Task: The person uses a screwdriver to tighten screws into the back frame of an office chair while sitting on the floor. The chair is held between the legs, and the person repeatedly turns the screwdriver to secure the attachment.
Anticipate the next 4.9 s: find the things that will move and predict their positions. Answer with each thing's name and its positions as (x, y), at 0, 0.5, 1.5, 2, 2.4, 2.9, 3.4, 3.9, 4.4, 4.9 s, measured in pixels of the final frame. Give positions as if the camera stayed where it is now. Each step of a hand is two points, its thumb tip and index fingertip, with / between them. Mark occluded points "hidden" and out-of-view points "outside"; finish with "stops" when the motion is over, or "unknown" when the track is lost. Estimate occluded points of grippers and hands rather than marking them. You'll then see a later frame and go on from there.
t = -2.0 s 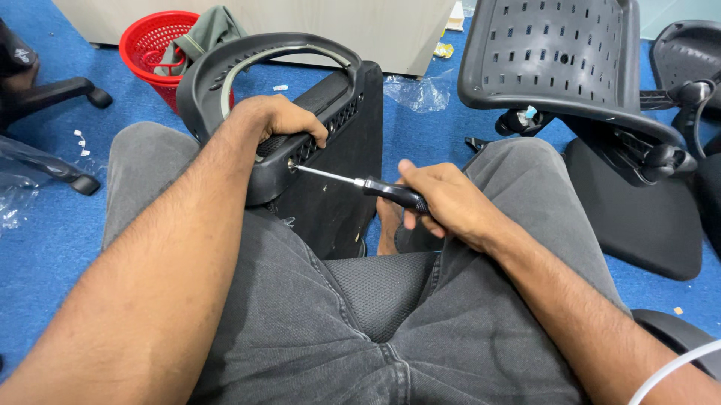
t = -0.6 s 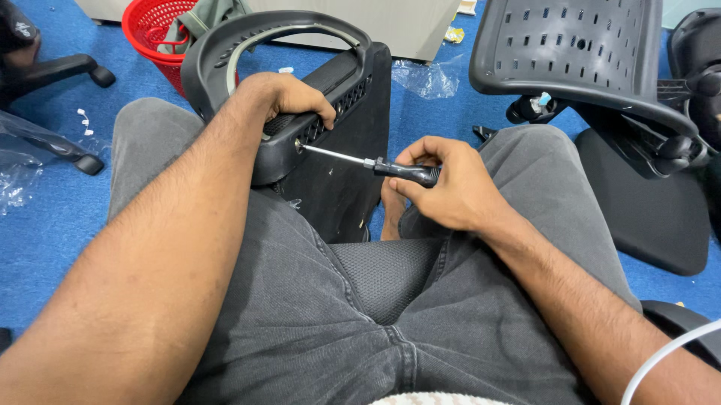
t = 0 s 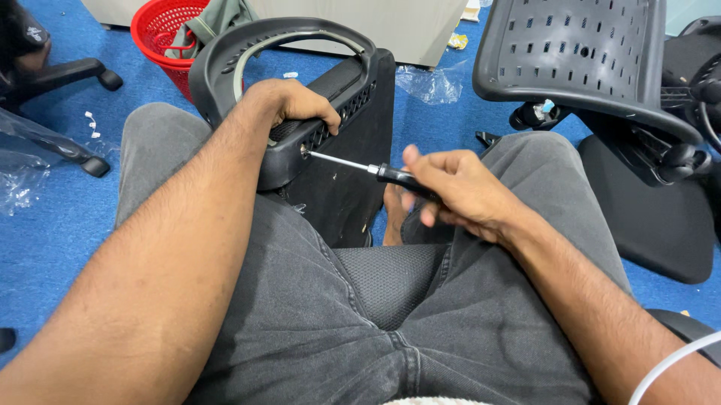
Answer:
black-handled screwdriver: (379, 171) (380, 167) (376, 196) (385, 174) (382, 175) (378, 167) (380, 159) (378, 160) (374, 172) (383, 166)
left hand: (331, 132)/(316, 125) (331, 131)/(315, 122) (336, 133)/(322, 130) (336, 133)/(322, 132) (332, 128)/(308, 118) (331, 126)/(313, 121) (329, 130)/(308, 121) (328, 128)/(306, 118) (333, 127)/(308, 117) (333, 146)/(297, 121)
right hand: (413, 160)/(406, 191) (402, 174)/(405, 184) (399, 178)/(382, 222) (416, 172)/(408, 179) (418, 173)/(404, 196) (407, 161)/(398, 171) (421, 155)/(421, 147) (414, 159)/(412, 144) (394, 177)/(405, 186) (409, 169)/(409, 189)

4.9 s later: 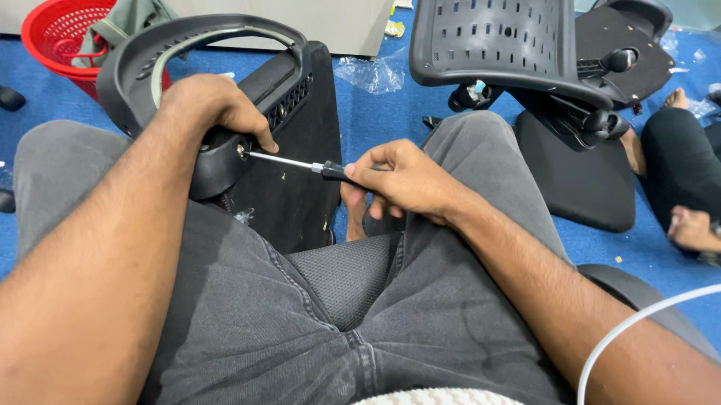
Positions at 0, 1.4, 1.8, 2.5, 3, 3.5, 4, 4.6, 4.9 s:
black-handled screwdriver: (323, 170) (329, 161) (329, 179) (329, 155) (318, 163) (319, 154) (318, 160) (318, 169) (316, 169)
black chair seat with loop armrest: (270, 101) (271, 108) (268, 107) (266, 106) (264, 105) (263, 104) (262, 106) (264, 107) (259, 111)
left hand: (271, 153)/(231, 129) (273, 155)/(229, 118) (273, 155)/(226, 122) (272, 153)/(219, 116) (265, 152)/(211, 113) (263, 149)/(213, 114) (263, 150)/(209, 114) (265, 150)/(214, 117) (265, 153)/(215, 119)
right hand: (350, 170)/(353, 190) (351, 166)/(361, 151) (351, 195)/(357, 187) (367, 134)/(365, 156) (358, 141)/(367, 183) (351, 165)/(350, 145) (353, 154)/(354, 142) (345, 163)/(345, 162) (350, 149)/(350, 169)

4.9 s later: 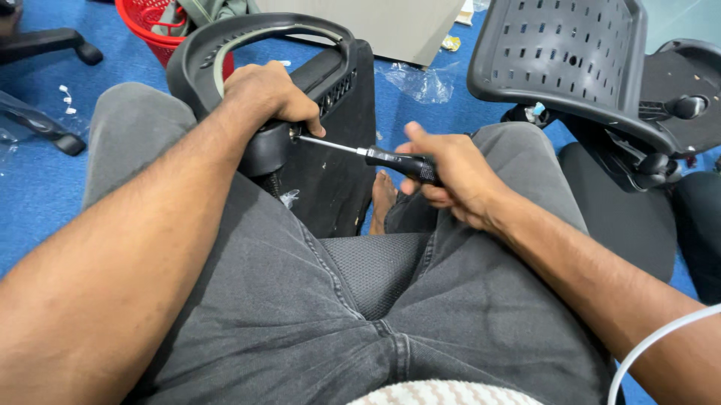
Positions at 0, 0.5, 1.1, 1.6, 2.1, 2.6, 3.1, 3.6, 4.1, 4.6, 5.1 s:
black-handled screwdriver: (368, 154) (378, 144) (376, 140) (376, 137) (372, 137) (374, 137) (405, 145) (397, 154) (395, 137) (400, 146) (398, 147)
black chair seat with loop armrest: (318, 92) (321, 86) (321, 86) (321, 86) (320, 84) (322, 81) (339, 90) (335, 86) stops
small metal screw: (294, 135) (297, 133) (296, 133) (297, 132) (294, 132) (294, 127) (322, 143) (317, 137) (312, 134) (318, 136) (318, 137)
left hand: (318, 133)/(275, 94) (322, 131)/(274, 92) (321, 131)/(274, 93) (319, 132)/(276, 93) (319, 132)/(274, 91) (319, 126)/(274, 86) (345, 121)/(306, 104) (333, 114)/(294, 90) (328, 115)/(287, 88) (332, 114)/(292, 87) (335, 115)/(292, 89)
right hand: (406, 139)/(401, 159) (406, 167)/(391, 136) (415, 145)/(402, 132) (424, 129)/(422, 122) (415, 139)/(418, 99) (419, 122)/(413, 120) (440, 119)/(431, 122) (434, 131)/(415, 159) (419, 159)/(411, 132) (427, 136)/(421, 162) (427, 148)/(422, 149)

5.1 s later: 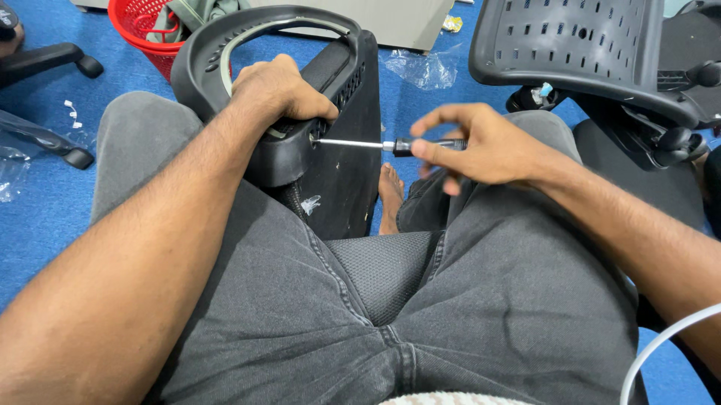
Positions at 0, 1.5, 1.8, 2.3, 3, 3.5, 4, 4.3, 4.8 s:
black-handled screwdriver: (395, 146) (483, 83) (444, 172) (395, 178) (459, 106) (493, 95) (479, 109) (488, 88) (512, 135)
black chair seat with loop armrest: (327, 88) (320, 85) (325, 73) (330, 78) (332, 83) (337, 80) (337, 78) (337, 71) (343, 75)
perforated black chair back assembly: (569, 27) (569, 27) (569, 27) (569, 27) (569, 27) (549, 39) (553, 43) (544, 56) (544, 56)
left hand: (329, 117)/(285, 93) (325, 111)/(271, 75) (338, 96)/(286, 65) (344, 97)/(300, 59) (337, 102)/(304, 76) (332, 99)/(305, 78) (341, 97)/(303, 70) (341, 96)/(302, 69) (344, 89)/(308, 62)
right hand: (425, 146)/(421, 147) (504, 89)/(490, 109) (439, 161)/(440, 176) (394, 175)/(399, 190) (479, 112)/(487, 99) (505, 109)/(511, 95) (492, 112)/(501, 101) (474, 100)/(489, 85) (521, 118)/(494, 119)

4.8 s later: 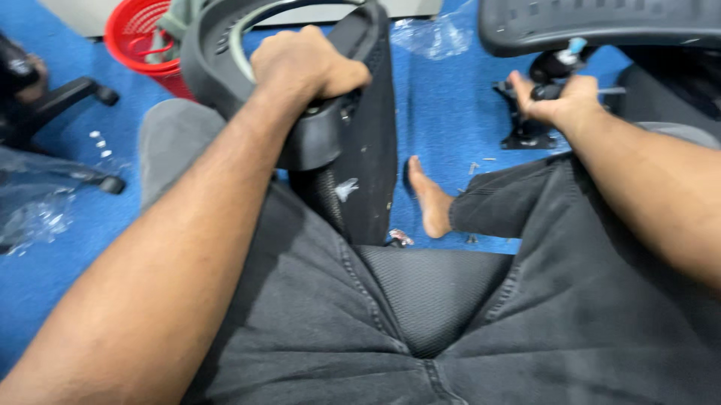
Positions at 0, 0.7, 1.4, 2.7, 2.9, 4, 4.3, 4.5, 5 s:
black-handled screwdriver: (554, 92) (539, 101) (453, 180) (565, 7) (537, 43) (550, 54) stops
black chair seat with loop armrest: (351, 62) (347, 64) (336, 57) (336, 73) (336, 68) (347, 70) (345, 70) (357, 73) (352, 72)
perforated black chair back assembly: (591, 11) (565, 19) (522, 7) outside outside outside stops
left hand: (354, 78)/(312, 54) (349, 79)/(312, 49) (350, 81)/(320, 63) (348, 96)/(299, 78) (349, 92)/(296, 75) (357, 83)/(306, 73) (367, 95)/(323, 90) (378, 131)/(326, 112) (344, 149)/(323, 97)
right hand: (565, 71)/(532, 77) (555, 69)/(534, 65) (460, 145)/(444, 148) (562, 52)/(579, 60) (544, 53)/(571, 62) (424, 55)/(428, 58) (342, 129)/(344, 130) (361, 133)/(360, 129) (366, 129)/(360, 134)

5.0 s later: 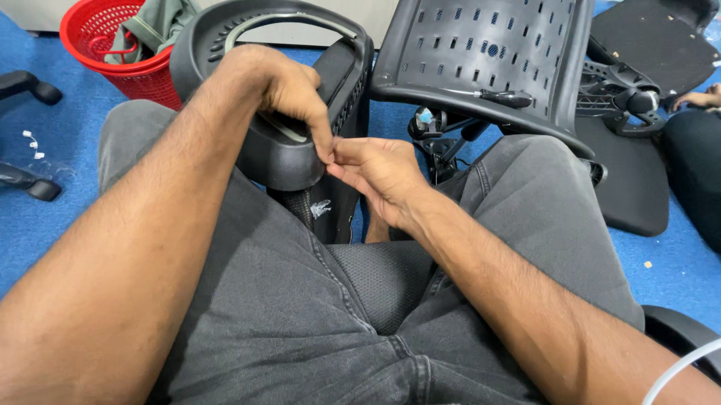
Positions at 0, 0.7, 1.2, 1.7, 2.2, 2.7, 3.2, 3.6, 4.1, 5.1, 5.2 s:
black-handled screwdriver: (484, 96) (484, 96) (484, 96) (484, 96) (469, 90) (463, 84) (506, 129) (368, 299) (361, 238) (406, 166) (405, 166)
black chair seat with loop armrest: (329, 92) (332, 93) (335, 89) (328, 89) (320, 96) (321, 93) (322, 104) (310, 106) (315, 106) (314, 98) (315, 99)
perforated black chair back assembly: (487, 47) (487, 47) (487, 47) (485, 42) (476, 50) (489, 64) stops
left hand: (319, 158)/(299, 113) (319, 156)/(303, 108) (327, 148)/(306, 98) (323, 143)/(297, 124) (324, 146)/(298, 118) (328, 151)/(302, 73) (319, 165)/(309, 68) (299, 165)/(295, 71) (302, 168)/(294, 74) (318, 133)/(274, 107) (319, 132)/(271, 103)
right hand: (339, 143)/(333, 147) (330, 147)/(332, 157) (369, 116)/(373, 112) (498, 100)/(512, 105) (514, 107)/(519, 96) (503, 100)/(508, 93) (571, 38)/(534, 66) (476, 130)/(470, 134) (452, 132)/(449, 140) (419, 165)/(408, 145) (419, 173)/(406, 144)

